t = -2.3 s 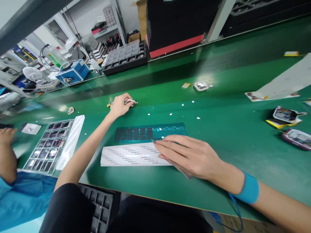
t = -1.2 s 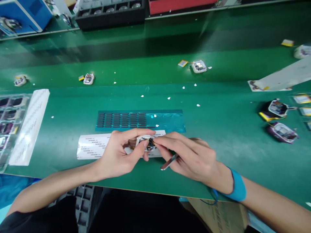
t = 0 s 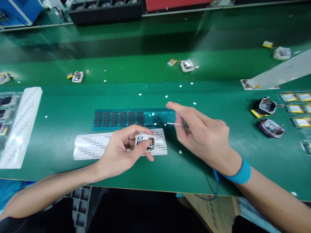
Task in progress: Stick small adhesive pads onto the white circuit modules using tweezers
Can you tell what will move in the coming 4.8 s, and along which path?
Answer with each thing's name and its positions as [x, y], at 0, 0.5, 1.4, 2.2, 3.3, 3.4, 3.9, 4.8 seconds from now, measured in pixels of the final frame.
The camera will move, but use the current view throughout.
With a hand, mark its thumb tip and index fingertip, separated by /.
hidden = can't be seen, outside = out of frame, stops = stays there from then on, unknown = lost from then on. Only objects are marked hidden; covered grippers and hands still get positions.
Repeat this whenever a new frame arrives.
metal tweezers: [175, 124] [169, 156] [175, 141] [189, 114] [192, 107] [201, 105] [183, 122] [181, 123]
white circuit module with yellow battery: [145, 142] [146, 142] [148, 148] [152, 149] [153, 152] [153, 153] [158, 150] [158, 151]
left hand: [152, 141]/[153, 137] [150, 139]/[146, 136] [152, 150]/[151, 145] [152, 147]/[159, 146] [155, 151]/[161, 150] [155, 150]/[161, 148] [161, 160]/[166, 141] [161, 161]/[166, 141]
right hand: [179, 121]/[165, 107] [168, 140]/[154, 137] [154, 143]/[152, 144] [174, 115]/[172, 126] [178, 108]/[175, 123] [191, 104]/[184, 119] [168, 126]/[167, 141] [167, 128]/[166, 141]

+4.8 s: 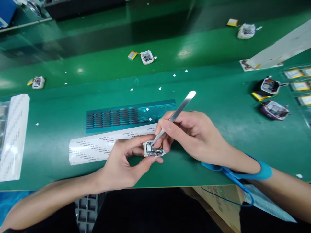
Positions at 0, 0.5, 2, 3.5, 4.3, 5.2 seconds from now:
metal tweezers: [174, 117] [203, 118] [186, 120] [172, 106] [164, 115] [171, 107]
white circuit module with yellow battery: [154, 149] [152, 149] [140, 142] [136, 131] [140, 133] [141, 135]
left hand: [158, 158]/[161, 138] [149, 147]/[157, 139] [135, 144]/[144, 143] [133, 132]/[140, 130] [136, 132]/[141, 131] [138, 134]/[144, 131]
right hand: [158, 125]/[160, 138] [174, 123]/[165, 137] [165, 120]/[156, 114] [161, 108]/[151, 109] [161, 123]/[148, 122] [165, 110]/[158, 117]

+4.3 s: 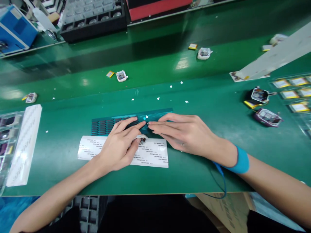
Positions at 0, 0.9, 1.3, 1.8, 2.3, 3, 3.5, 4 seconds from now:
metal tweezers: [163, 123] [168, 116] [170, 118] [170, 114] [171, 123] [170, 115] [172, 114] [173, 123]
left hand: [137, 139]/[142, 138] [139, 140]/[145, 137] [138, 142]/[145, 138] [139, 142]/[143, 141] [136, 140]/[137, 143] [136, 141]/[138, 141] [136, 140]/[138, 140] [137, 140]/[140, 138]
right hand: [160, 130]/[148, 129] [162, 118]/[156, 125] [162, 120]/[156, 127] [161, 119]/[157, 127] [161, 125]/[152, 125] [161, 119]/[156, 123] [162, 121]/[157, 119] [162, 125]/[154, 125]

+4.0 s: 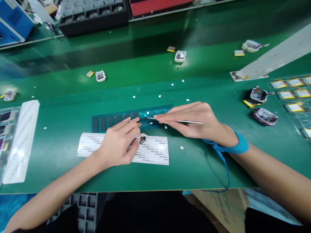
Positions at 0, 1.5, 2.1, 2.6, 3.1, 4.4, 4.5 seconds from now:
metal tweezers: [175, 120] [174, 158] [180, 155] [179, 155] [178, 154] [169, 146] [168, 144]
white circuit module with yellow battery: [141, 138] [129, 126] [132, 127] [131, 129] [132, 128] hidden hidden
white circuit module with yellow battery: [101, 76] [101, 76] [101, 76] [101, 76] [101, 76] [101, 76] [65, 74]
left hand: [138, 137]/[141, 136] [135, 125]/[122, 132] [139, 128]/[136, 130] [136, 128]/[127, 135] [138, 128]/[133, 131] [73, 81]/[69, 76] [77, 81]/[70, 75]
right hand: [164, 122]/[156, 123] [169, 154]/[148, 151] [168, 148]/[151, 151] [167, 150]/[153, 148] [169, 148]/[151, 151] [166, 140]/[153, 139] [164, 139]/[152, 139]

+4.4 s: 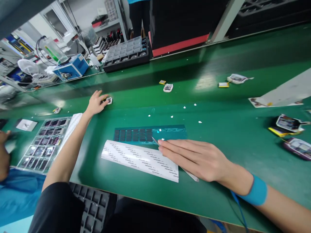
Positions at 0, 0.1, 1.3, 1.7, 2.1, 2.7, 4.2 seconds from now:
metal tweezers: [175, 159] [175, 158] [168, 170] [168, 176] [170, 184] [171, 184] [175, 177]
white circuit module with yellow battery: [109, 100] [107, 101] [152, 154] [151, 156] [151, 158] [150, 158] [152, 159]
left hand: [107, 101]/[105, 98] [109, 101]/[106, 98] [156, 153]/[155, 148] [154, 156]/[154, 151] [153, 158]/[153, 152] [153, 158]/[152, 153] [162, 157]/[159, 156]
right hand: [173, 154]/[162, 151] [172, 153]/[161, 151] [170, 157]/[158, 152] [171, 161]/[160, 154] [172, 165]/[158, 155] [170, 165]/[158, 157] [167, 156]/[160, 150]

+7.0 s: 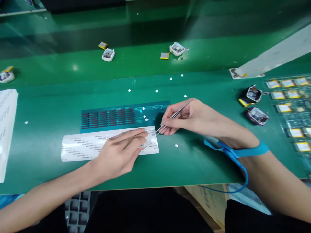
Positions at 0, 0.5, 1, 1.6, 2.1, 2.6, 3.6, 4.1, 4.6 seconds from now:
metal tweezers: [172, 116] [169, 121] [178, 105] [166, 123] [165, 122] [172, 122] [163, 109] [167, 110] [171, 114]
white circuit module with yellow battery: [143, 145] [144, 146] [144, 148] [144, 151] [145, 151] [144, 152] [128, 120] [139, 129] [141, 138]
blue film strip with black pads: [126, 117] [126, 117] [126, 117] [126, 117] [126, 117] [126, 117] [126, 117] [136, 117] [140, 118]
left hand: [141, 146]/[147, 142] [141, 145]/[148, 141] [143, 151]/[153, 150] [148, 161]/[156, 140] [148, 160]/[156, 139] [144, 152]/[157, 144] [122, 125]/[127, 118] [134, 129]/[142, 128] [136, 138]/[146, 139]
right hand: [157, 128]/[162, 128] [158, 133]/[161, 134] [165, 108]/[168, 118] [148, 132]/[152, 141] [148, 129]/[152, 144] [157, 126]/[155, 133] [152, 110]/[144, 111] [155, 110]/[147, 112] [157, 110]/[145, 106]

